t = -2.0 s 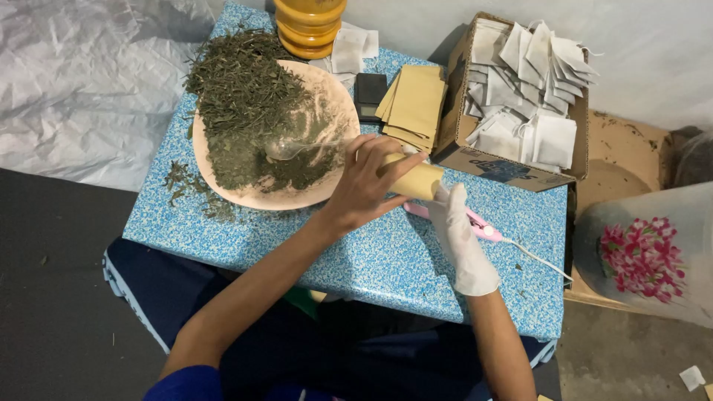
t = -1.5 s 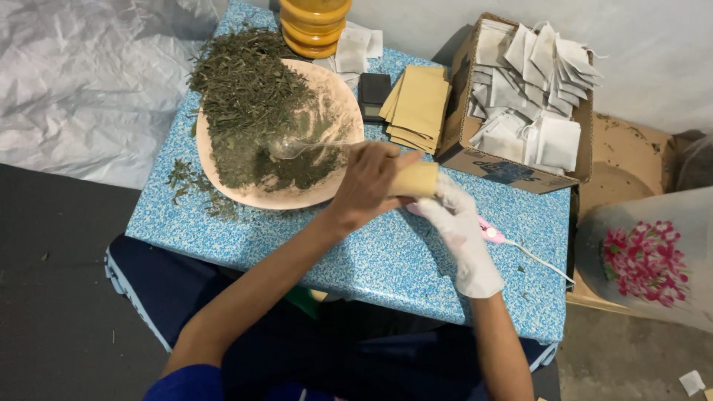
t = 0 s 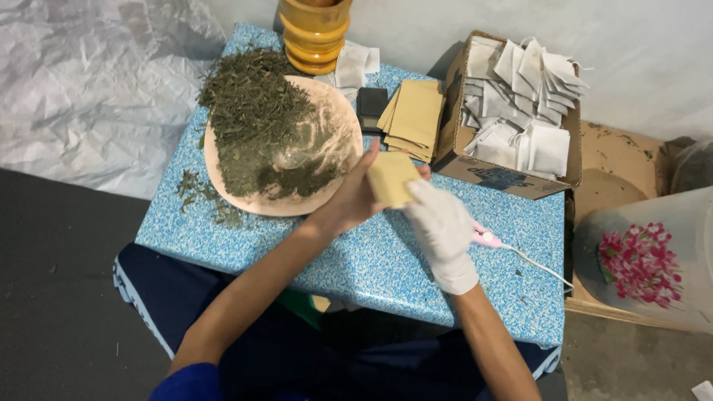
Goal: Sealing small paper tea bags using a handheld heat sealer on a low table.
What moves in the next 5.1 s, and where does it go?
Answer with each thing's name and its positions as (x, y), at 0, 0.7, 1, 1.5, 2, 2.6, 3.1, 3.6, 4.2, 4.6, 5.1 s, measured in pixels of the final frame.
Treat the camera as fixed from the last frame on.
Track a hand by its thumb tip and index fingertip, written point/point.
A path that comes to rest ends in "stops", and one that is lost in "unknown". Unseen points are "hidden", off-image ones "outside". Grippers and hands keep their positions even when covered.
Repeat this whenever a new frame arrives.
brown paper pouch: (394, 179) (386, 182) (390, 182) (385, 184) (427, 186) (409, 195) (403, 179) (397, 176) (396, 181) (409, 172) (411, 184)
pink handheld heat sealer: (468, 228) (468, 228) (468, 228) (468, 228) (468, 228) (468, 228) (447, 222) (472, 213) (456, 173) (443, 175) (448, 182)
left hand: (377, 137)/(410, 151) (385, 152)/(397, 163) (389, 153)/(399, 163) (376, 148)/(395, 155) (417, 197)/(411, 164) (415, 190)/(403, 198) (398, 177)/(394, 172) (396, 169)/(390, 168) (401, 178)/(394, 176) (400, 175)/(406, 171) (408, 183)/(415, 173)
right hand: (411, 205)/(408, 204) (357, 225)/(397, 202) (361, 221)/(394, 186) (377, 213)/(402, 187) (441, 186)/(443, 188) (426, 188)/(434, 185) (421, 230)/(454, 187) (444, 211)/(465, 189) (414, 193)/(444, 153) (405, 193)/(438, 166) (405, 197)/(441, 177)

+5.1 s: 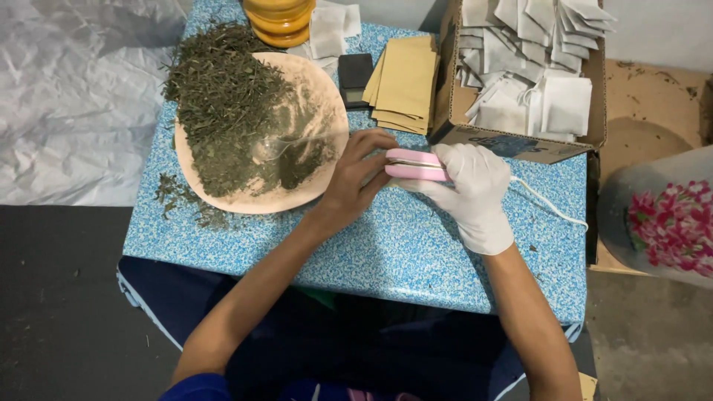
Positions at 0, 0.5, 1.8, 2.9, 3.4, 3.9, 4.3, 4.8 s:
pink handheld heat sealer: (439, 168) (439, 171) (426, 184) (432, 187) (431, 188) (430, 190) (434, 186) (440, 183)
left hand: (399, 166)/(406, 154) (399, 166)/(408, 159) (410, 193)/(408, 161) (423, 204)/(410, 181) (422, 205)/(412, 184) (420, 209)/(411, 185) (418, 205)/(414, 181) (413, 189)/(413, 181)
right hand: (396, 184)/(436, 158) (400, 188)/(433, 159) (393, 183)/(420, 175) (420, 188)/(438, 173) (413, 199)/(440, 176) (415, 206)/(437, 176) (434, 193)/(442, 175) (448, 189)/(449, 175)

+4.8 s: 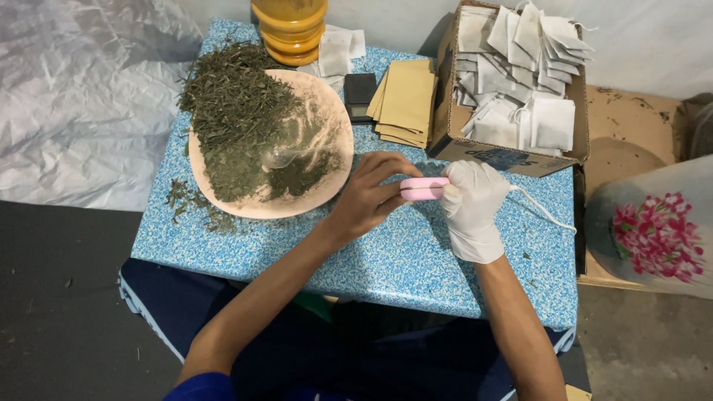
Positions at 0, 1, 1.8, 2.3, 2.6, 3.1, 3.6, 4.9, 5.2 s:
pink handheld heat sealer: (443, 188) (449, 186) (450, 186) (451, 185) (452, 184) (453, 183) (455, 181) (465, 171) (469, 169)
left hand: (417, 194)/(417, 188) (424, 194)/(419, 189) (424, 192)/(418, 185) (424, 190)/(421, 182) (424, 188)/(421, 180) (419, 186)/(416, 180) (416, 182)/(414, 176) (406, 170)/(404, 171) (405, 171)/(400, 175)
right hand: (450, 195)/(449, 184) (456, 192)/(453, 184) (457, 188)/(455, 182) (458, 188)/(457, 181) (458, 188)/(458, 181) (460, 187)/(460, 180) (462, 181)/(463, 177) (477, 158)/(480, 173) (480, 157)/(484, 172)

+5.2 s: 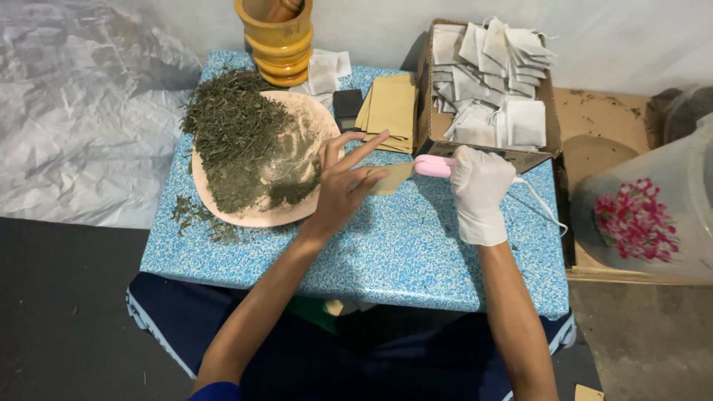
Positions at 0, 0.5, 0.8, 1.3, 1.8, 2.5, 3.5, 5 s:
brown paper pouch: (389, 178) (371, 166) (393, 153) (399, 158) (396, 157) (393, 166) (395, 170) (392, 181)
pink handheld heat sealer: (451, 168) (475, 158) (479, 156) (471, 165) (473, 163) (461, 147) (424, 160) (417, 169)
left hand: (389, 170)/(386, 175) (366, 155)/(352, 177) (393, 142)/(384, 155) (397, 147)/(383, 164) (394, 146)/(389, 157) (395, 157)/(378, 169) (399, 162)/(401, 160) (404, 182)/(401, 158)
right hand: (459, 156)/(465, 170) (486, 143)/(486, 156) (491, 144)/(481, 159) (482, 153)/(481, 171) (492, 171)/(478, 162) (467, 149)/(471, 144) (416, 174)/(430, 153) (411, 178)/(422, 167)

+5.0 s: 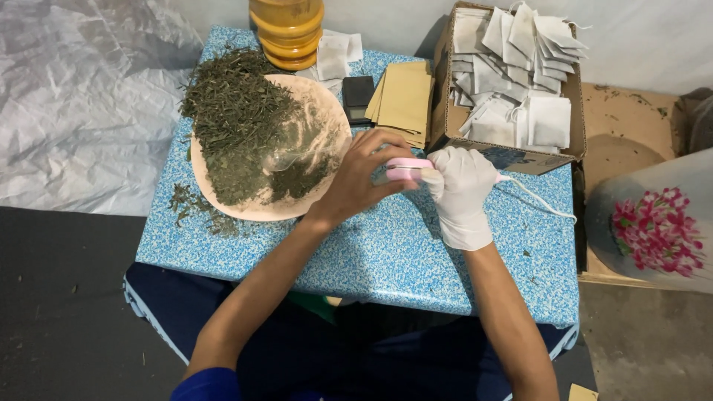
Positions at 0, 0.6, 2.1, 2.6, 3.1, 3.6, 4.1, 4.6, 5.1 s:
brown paper pouch: (403, 184) (403, 179) (396, 174) (397, 174) (394, 167) (399, 168) (393, 166) (390, 162) (384, 159)
pink handheld heat sealer: (431, 172) (436, 165) (427, 159) (427, 160) (433, 157) (435, 159) (437, 159) stops
left hand: (417, 186)/(415, 160) (414, 176)/(412, 156) (402, 164)/(402, 151) (402, 166)/(402, 152) (407, 171)/(402, 155) (402, 161)/(394, 160) (402, 156)/(400, 158) (398, 153)/(395, 161) (391, 145)/(390, 153)
right hand: (423, 181)/(435, 168) (472, 182)/(553, 125) (410, 176)/(424, 144) (406, 176)/(424, 154) (414, 168)/(436, 155) (411, 171)/(434, 160) (412, 168)/(436, 158) (414, 166)/(437, 156) (418, 164)/(438, 153)

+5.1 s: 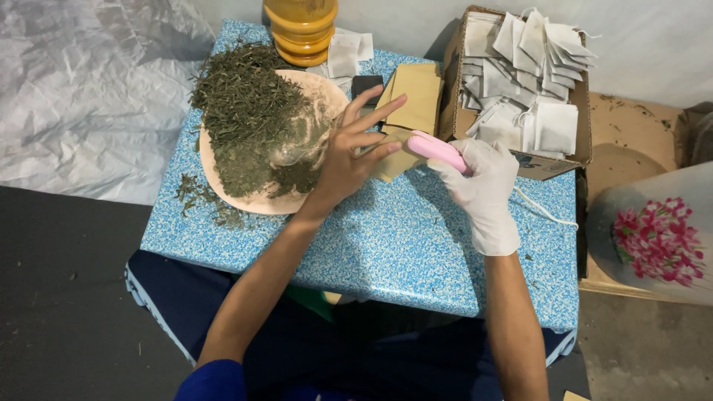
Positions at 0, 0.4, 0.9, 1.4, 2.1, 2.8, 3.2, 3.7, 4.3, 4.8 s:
brown paper pouch: (393, 156) (389, 147) (389, 142) (388, 141) (411, 171) (410, 173) (411, 174) (409, 177) stops
pink handheld heat sealer: (450, 157) (455, 155) (463, 154) (483, 157) (465, 171) (446, 171) stops
left hand: (401, 143)/(399, 151) (395, 137)/(392, 143) (389, 132)/(392, 137) (390, 135)/(390, 138) (405, 160)/(399, 169) (403, 163)/(402, 171) (399, 160)/(401, 173) (403, 165)/(407, 170) (402, 164)/(410, 165) (401, 165)/(403, 160)
right hand: (427, 162)/(446, 153) (437, 161)/(455, 155) (440, 160)/(460, 149) (455, 170)/(482, 144) (428, 182)/(461, 143) (410, 189)/(444, 153) (412, 184)/(442, 152) (410, 186)/(442, 161) (410, 186)/(437, 166) (407, 184)/(434, 166)

